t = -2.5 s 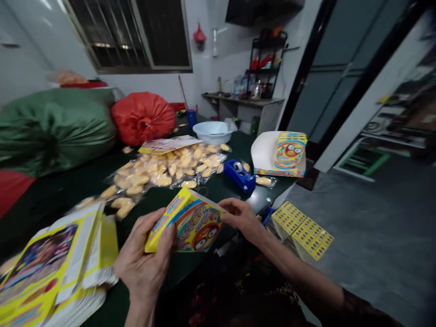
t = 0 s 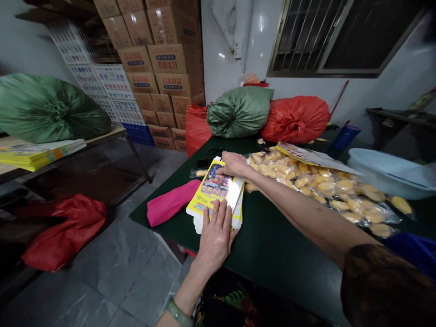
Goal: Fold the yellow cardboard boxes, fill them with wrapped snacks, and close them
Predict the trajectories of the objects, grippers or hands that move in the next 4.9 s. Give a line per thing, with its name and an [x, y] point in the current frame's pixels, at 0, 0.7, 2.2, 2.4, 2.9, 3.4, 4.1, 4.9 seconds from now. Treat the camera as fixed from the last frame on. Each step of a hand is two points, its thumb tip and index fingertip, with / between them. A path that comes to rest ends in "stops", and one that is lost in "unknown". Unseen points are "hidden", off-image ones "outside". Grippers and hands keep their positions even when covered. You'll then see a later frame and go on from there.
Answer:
yellow cartoon-printed snack box: [214, 186] [312, 246] [320, 240] [321, 239] [315, 237] [318, 241] [319, 247] [316, 241]
left hand: [235, 226]/[233, 207] outside/[303, 214] [319, 261]/[296, 229] [313, 257]/[294, 214] [294, 224]/[282, 205] [300, 221]/[294, 224] [301, 231]/[309, 231] [305, 234]/[307, 224]
right hand: [217, 173]/[223, 164] [322, 288]/[329, 308] [348, 259]/[362, 243] [345, 256]/[346, 241] [346, 244]/[348, 225] [344, 254]/[338, 241] [345, 251]/[340, 242] [325, 247]/[355, 243]

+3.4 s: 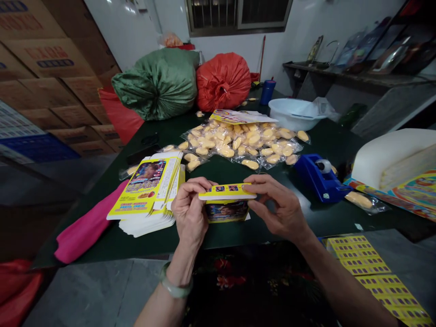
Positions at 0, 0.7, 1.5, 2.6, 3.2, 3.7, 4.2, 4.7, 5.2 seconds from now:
yellow cartoon-printed snack box: [226, 201] [229, 207] [230, 201] [233, 196] [236, 198] [236, 197] [233, 200] [233, 205] [227, 203]
left hand: [208, 190]/[204, 195] [212, 199]/[218, 196] [223, 198]/[218, 189] [222, 192]/[220, 188] [229, 197]/[224, 185] [230, 197]/[225, 187] [228, 196]/[224, 188] [229, 195]/[223, 194] [229, 198]/[215, 188]
right hand: [249, 201]/[242, 193] [249, 198]/[241, 194] [239, 201]/[252, 188] [238, 196]/[247, 190] [349, 176]/[353, 183] [342, 178]/[350, 180] [338, 198]/[345, 205] [261, 205]/[261, 208] [231, 193]/[249, 179]

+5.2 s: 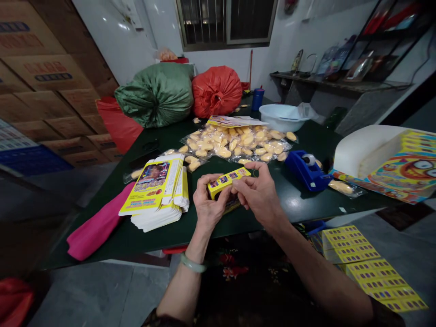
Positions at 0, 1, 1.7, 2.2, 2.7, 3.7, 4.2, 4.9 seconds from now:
yellow cartoon-printed snack box: [229, 188] [237, 214] [211, 179] [221, 180] [230, 179] [214, 185] [223, 182] [208, 191]
yellow snack in clear wrapper: hidden hidden hidden [250, 144] [247, 146] [217, 179] hidden hidden
yellow snack in clear wrapper: hidden hidden [244, 161] [244, 161] [243, 160] [242, 159] [223, 160] hidden
left hand: [230, 187]/[218, 179] [219, 174]/[214, 184] [191, 179]/[187, 171] [203, 177]/[211, 172] [210, 168]/[206, 165] [189, 174]/[181, 169] [199, 170]/[196, 166] [181, 182]/[175, 179]
right hand: [232, 180]/[245, 169] [263, 229]/[250, 223] [243, 130]/[242, 137] [246, 146]/[249, 145] [250, 129]/[254, 108] [250, 161]/[248, 161] [234, 158]/[231, 165] [226, 154]/[227, 154]

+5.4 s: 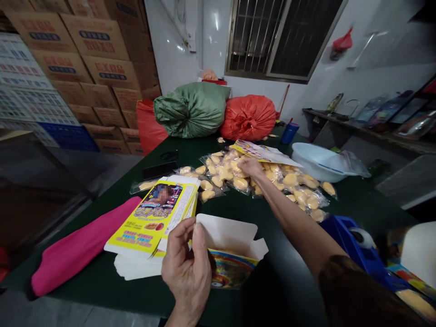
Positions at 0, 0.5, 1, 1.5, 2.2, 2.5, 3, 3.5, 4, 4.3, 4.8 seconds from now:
yellow cartoon-printed snack box: [230, 254] [242, 256] [272, 273] [263, 279] [257, 275] [258, 278] [259, 275] [258, 278] [258, 283] [263, 291] [259, 275]
yellow snack in clear wrapper: [238, 166] [265, 165] [274, 223] [273, 228] [263, 253] [259, 264] [261, 264] hidden hidden hidden hidden
left hand: [199, 228]/[195, 221] [215, 221]/[210, 214] [245, 228]/[238, 213] [241, 245]/[240, 246] [232, 255]/[225, 238] [236, 247]/[219, 235] [235, 257]/[237, 258] [237, 251]/[246, 257] [254, 266]/[252, 255] [255, 264]/[260, 260] [255, 278]/[262, 272]
right hand: [240, 167]/[240, 169] [269, 167]/[271, 170] [287, 237]/[292, 251] [284, 242]/[287, 217] [259, 280]/[242, 280] [305, 270]/[299, 261] [287, 258]/[286, 241] [281, 249]/[282, 246] [286, 257]/[281, 253] [288, 262]/[275, 258] [283, 271]/[275, 262]

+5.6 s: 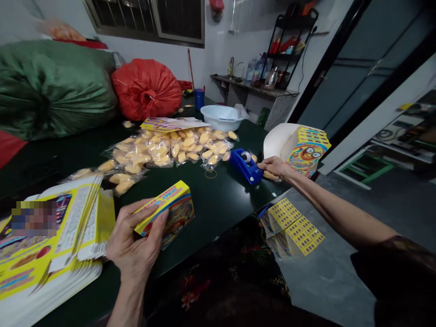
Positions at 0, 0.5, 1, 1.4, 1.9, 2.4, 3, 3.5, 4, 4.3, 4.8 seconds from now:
yellow cartoon-printed snack box: [168, 213] [168, 213] [169, 216] [168, 218] [168, 217] [170, 215] [268, 184] [320, 145] [306, 148] [304, 150] [376, 136]
left hand: [164, 212]/[157, 208] [165, 211]/[157, 208] [161, 208]/[153, 207] [165, 215]/[151, 212] [164, 218]/[162, 205] [165, 209]/[165, 201] [263, 180]/[265, 163] [311, 143]/[315, 134] [299, 146]/[293, 141] [303, 147]/[302, 141] [319, 139]/[321, 121]
right hand: [254, 166]/[262, 171] [260, 167]/[263, 169] [254, 186]/[255, 192] [186, 212]/[191, 177] [164, 209]/[180, 175] [182, 228]/[186, 203] [286, 192]/[282, 183] [314, 163]/[311, 157] [312, 169]/[313, 161] [313, 162]/[319, 158] [374, 149]/[383, 145]

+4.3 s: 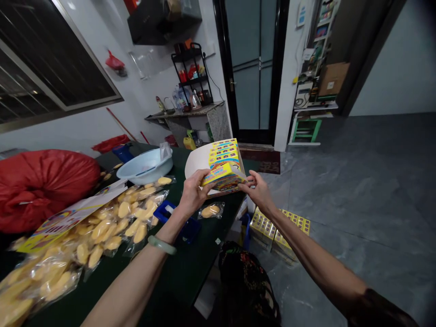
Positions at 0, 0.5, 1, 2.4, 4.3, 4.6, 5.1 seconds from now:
yellow cartoon-printed snack box: [223, 177] [265, 140] [238, 132] [227, 152] hidden hidden hidden
left hand: [214, 182]/[212, 174] [224, 165]/[217, 146] [217, 175]/[222, 171] [231, 173]/[211, 149] outside outside unknown
right hand: [240, 184]/[248, 171] [270, 155]/[277, 144] [248, 129]/[247, 114] [232, 153]/[225, 146] unknown

